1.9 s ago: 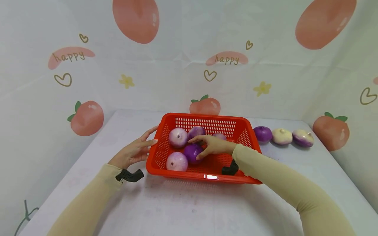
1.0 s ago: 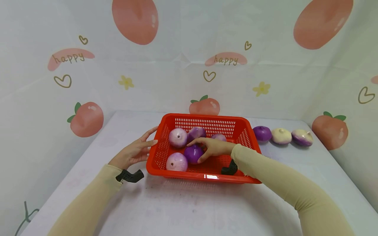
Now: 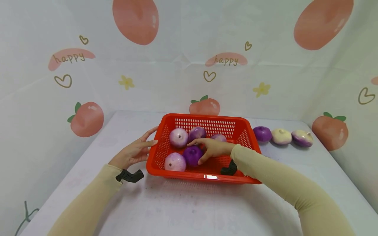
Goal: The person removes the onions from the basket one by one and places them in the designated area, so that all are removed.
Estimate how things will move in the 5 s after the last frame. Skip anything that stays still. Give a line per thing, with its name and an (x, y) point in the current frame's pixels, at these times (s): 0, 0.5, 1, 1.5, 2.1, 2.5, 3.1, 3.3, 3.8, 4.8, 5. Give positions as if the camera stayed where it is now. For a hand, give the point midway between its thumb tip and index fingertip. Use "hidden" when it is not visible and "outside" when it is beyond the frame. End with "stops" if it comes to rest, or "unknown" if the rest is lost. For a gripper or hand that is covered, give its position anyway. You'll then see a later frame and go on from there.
dark purple onion: (193, 156) (196, 135) (238, 105) (269, 129) (268, 148) (267, 149) (267, 149) (267, 149) (267, 149) hidden hidden
right hand: (190, 155) (195, 133) (240, 105) (274, 127) (269, 144) (266, 147) (267, 147) unknown

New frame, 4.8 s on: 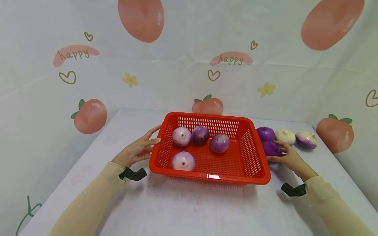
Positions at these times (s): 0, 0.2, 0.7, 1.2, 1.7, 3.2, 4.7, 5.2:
large purple onion with a pale base: (183, 162) (183, 162) (183, 162) (183, 162) (183, 162) (182, 162) (182, 159) (183, 147)

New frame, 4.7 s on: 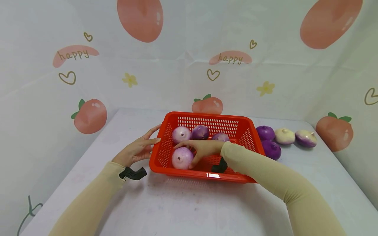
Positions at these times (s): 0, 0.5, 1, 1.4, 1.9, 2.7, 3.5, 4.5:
large purple onion with a pale base: (182, 159) (183, 147) (189, 128) (206, 131) (224, 138) (257, 140) (279, 141) (300, 144)
right hand: (179, 160) (179, 147) (188, 128) (204, 131) (221, 138) (253, 139) (276, 139) (298, 144)

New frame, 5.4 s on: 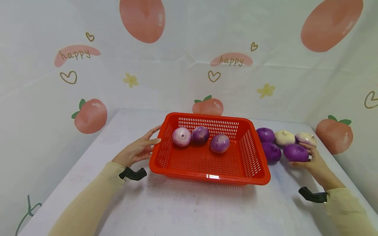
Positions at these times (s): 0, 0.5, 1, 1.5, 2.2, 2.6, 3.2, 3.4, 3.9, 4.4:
right hand: (294, 152) (292, 154) (291, 154) (290, 154) (292, 153) (300, 136) (248, 107) (228, 114) (213, 131) (214, 140)

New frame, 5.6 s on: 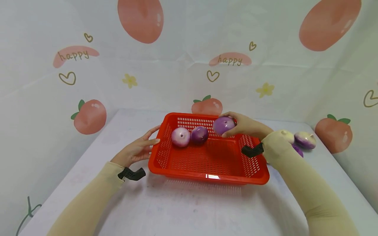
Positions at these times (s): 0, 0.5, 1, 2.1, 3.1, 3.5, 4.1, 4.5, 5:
cream and lilac onion: (224, 127) (250, 119) (273, 123) (298, 143) (325, 149) (324, 152) (318, 158) stops
right hand: (220, 127) (246, 117) (274, 120) (303, 138) (328, 149) (321, 154) (321, 160) stops

